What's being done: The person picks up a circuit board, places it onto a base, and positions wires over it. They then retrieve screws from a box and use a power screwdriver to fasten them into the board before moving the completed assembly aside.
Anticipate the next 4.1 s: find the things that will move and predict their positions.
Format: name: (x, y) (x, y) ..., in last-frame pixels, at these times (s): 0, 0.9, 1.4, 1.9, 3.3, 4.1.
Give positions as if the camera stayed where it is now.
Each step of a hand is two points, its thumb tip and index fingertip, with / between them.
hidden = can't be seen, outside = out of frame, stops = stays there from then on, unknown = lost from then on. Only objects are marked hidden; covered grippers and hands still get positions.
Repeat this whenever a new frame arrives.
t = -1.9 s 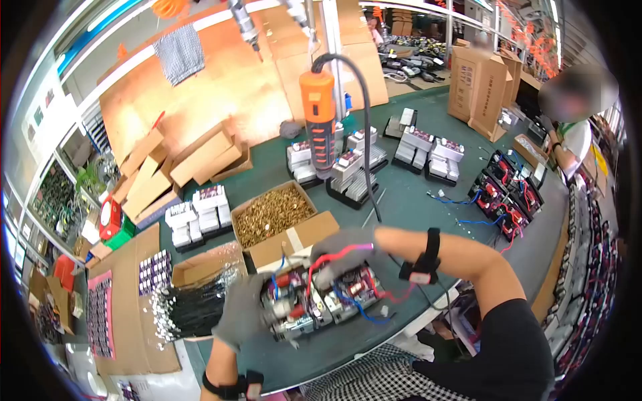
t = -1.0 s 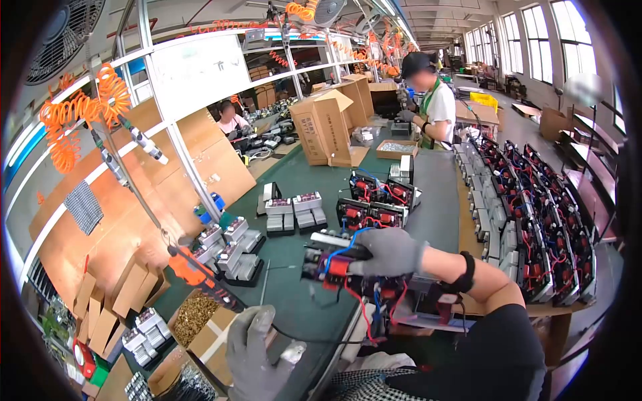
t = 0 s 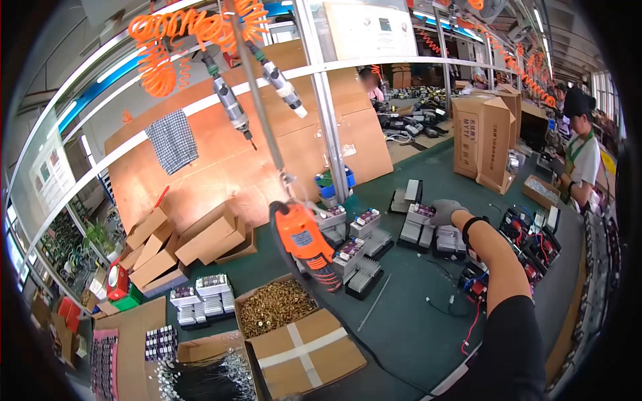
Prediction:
black base with silver heat sink: (450, 239) outside outside (281, 393) stops
black base with silver heat sink: (417, 228) (376, 387) (347, 394) (336, 377) stops
left hand: outside/(297, 394) outside/(242, 398) outside outside unknown
right hand: (427, 225)/(432, 207) outside outside (360, 397)/(343, 393) outside outside

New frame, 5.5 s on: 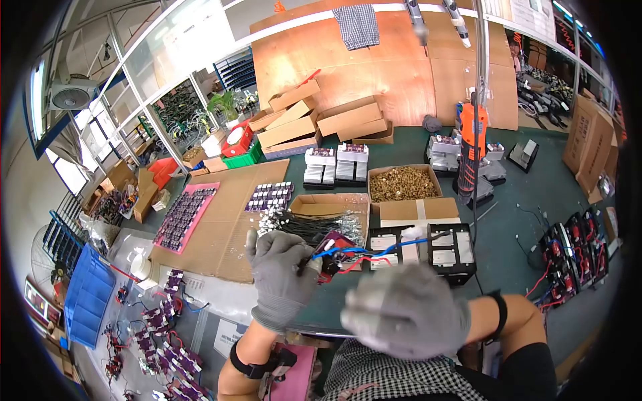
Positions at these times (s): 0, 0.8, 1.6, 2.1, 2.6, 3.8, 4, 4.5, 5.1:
purple circuit board with wires: (336, 256) (373, 252) (399, 257) (392, 247) stops
purple circuit board with wires: (174, 281) (174, 281) (174, 281) (174, 281) (171, 264) (365, 237) (371, 253) (455, 248) (453, 244)
left hand: (315, 259)/(310, 254) (363, 268)/(353, 261) (290, 262)/(281, 247) (220, 289)/(206, 274) (178, 274)/(157, 255) (356, 248)/(367, 217) (344, 260)/(373, 222) (329, 232)/(342, 210) (329, 227)/(339, 209)
right hand: (366, 333)/(346, 311) (373, 241)/(376, 222) (378, 221)/(390, 221) (402, 238)/(403, 216) (422, 219)/(415, 209) (365, 228)/(353, 198) (401, 221)/(382, 224) (470, 222)/(463, 226) (468, 230)/(463, 219)

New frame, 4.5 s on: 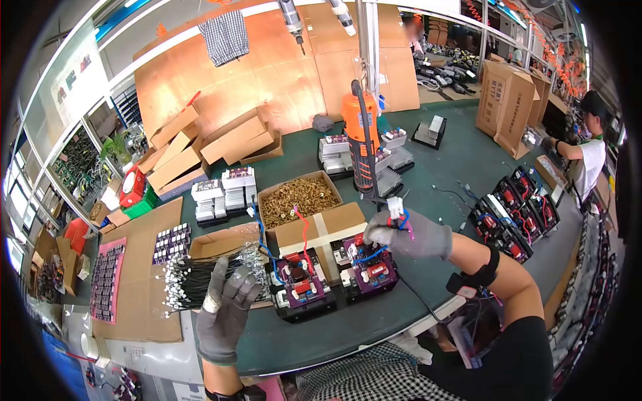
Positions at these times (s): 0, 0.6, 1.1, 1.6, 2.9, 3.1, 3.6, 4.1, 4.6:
purple circuit board with wires: (365, 264) (360, 252) (337, 243) stops
orange power screwdriver: (362, 138) (362, 138) (366, 142) (403, 108) (294, 219) (266, 216) (253, 207) (262, 198) (261, 189)
left hand: (211, 293)/(224, 260) (215, 283)/(225, 255) (252, 222)/(254, 211) (280, 211)/(276, 204) (270, 287)/(256, 280) (274, 294)/(264, 284) (269, 292)/(258, 280) (273, 290)/(256, 277) (296, 294)/(283, 252)
right hand: (373, 237)/(367, 241) (372, 246)/(365, 232) (347, 172)/(354, 147) (389, 123)/(391, 100) (276, 255)/(309, 149) (251, 252)/(277, 160) (238, 243)/(265, 167) (247, 226)/(266, 161) (247, 222)/(249, 188)

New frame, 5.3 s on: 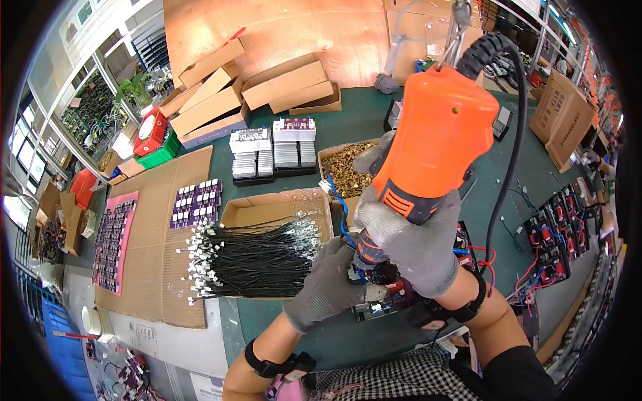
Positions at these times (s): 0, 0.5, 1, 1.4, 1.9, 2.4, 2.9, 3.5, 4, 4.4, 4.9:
orange power screwdriver: (421, 165) (429, 174) (439, 158) (535, 168) (540, 173) (530, 207) (567, 227) (500, 164) (451, 147) (472, 147) (513, 143)
left hand: (387, 294)/(368, 249) (386, 290)/(363, 246) (386, 294)/(366, 250) (358, 236)/(358, 220) (352, 209)/(349, 209) (339, 269)/(350, 281) (350, 264)/(364, 288) (390, 247)/(391, 228) (394, 246)/(389, 239) stops
right hand: (365, 210)/(379, 144) (377, 206)/(388, 154) (379, 203)/(391, 139) (484, 187)/(511, 127) (477, 201)/(506, 132) (478, 232)/(500, 131) (535, 306)/(560, 144) (447, 197)/(471, 143) (419, 190)/(441, 135) (437, 184)/(455, 136) (459, 180)/(481, 124)

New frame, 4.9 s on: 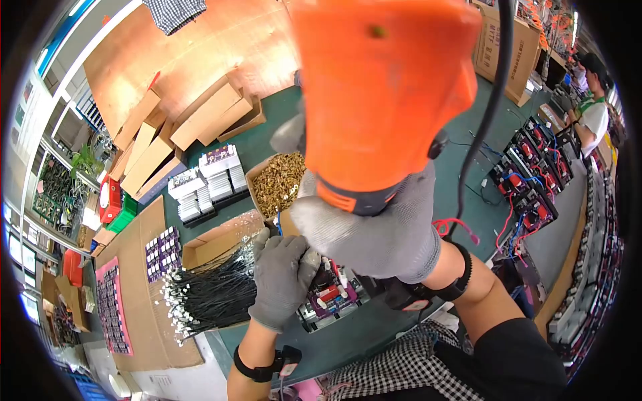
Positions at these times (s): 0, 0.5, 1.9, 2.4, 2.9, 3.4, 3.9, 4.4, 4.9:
orange power screwdriver: (373, 120) (316, 162) (600, 115) (560, 97) (528, 92) (539, 98) (566, 109) (574, 127) (415, 106)
left hand: (316, 255)/(312, 250) (306, 250)/(306, 242) (359, 248)/(345, 227) (362, 231)/(347, 220) (353, 242)/(354, 221) (364, 239)/(362, 224) (369, 250)/(357, 233) (363, 246)/(351, 234) (304, 191)/(309, 177)
right hand: (301, 198)/(311, 120) (300, 200)/(307, 148) (613, 148)/(550, 10) (550, 119)/(505, 15) (506, 129)/(469, 35) (532, 118)/(489, 21) (546, 137)/(513, 34) (542, 170)/(514, 44) (364, 157)/(366, 98)

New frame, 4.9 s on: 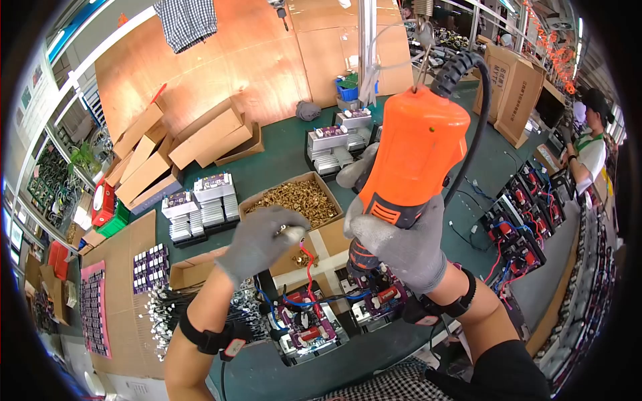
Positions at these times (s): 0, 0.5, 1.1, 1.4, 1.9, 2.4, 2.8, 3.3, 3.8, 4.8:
orange power screwdriver: (409, 175) (424, 194) (407, 193) (376, 190) (532, 136) (460, 137) (459, 143) (485, 144) (492, 146) (504, 147)
left hand: (295, 234)/(300, 220) (351, 260)/(364, 251) (366, 260)/(379, 241) (363, 270)/(377, 247) (318, 264)/(336, 251) (326, 258)/(336, 256) (318, 261)/(326, 259) (354, 231)/(356, 233) (346, 219)/(354, 244) (362, 212)/(363, 242)
right hand: (353, 221)/(362, 162) (354, 245)/(365, 175) (338, 252)/(350, 187) (324, 247)/(340, 183) (539, 122)/(529, 86) (440, 147)/(446, 97) (434, 158)/(435, 103) (450, 161)/(450, 98) (459, 165)/(460, 98) (501, 170)/(495, 90)

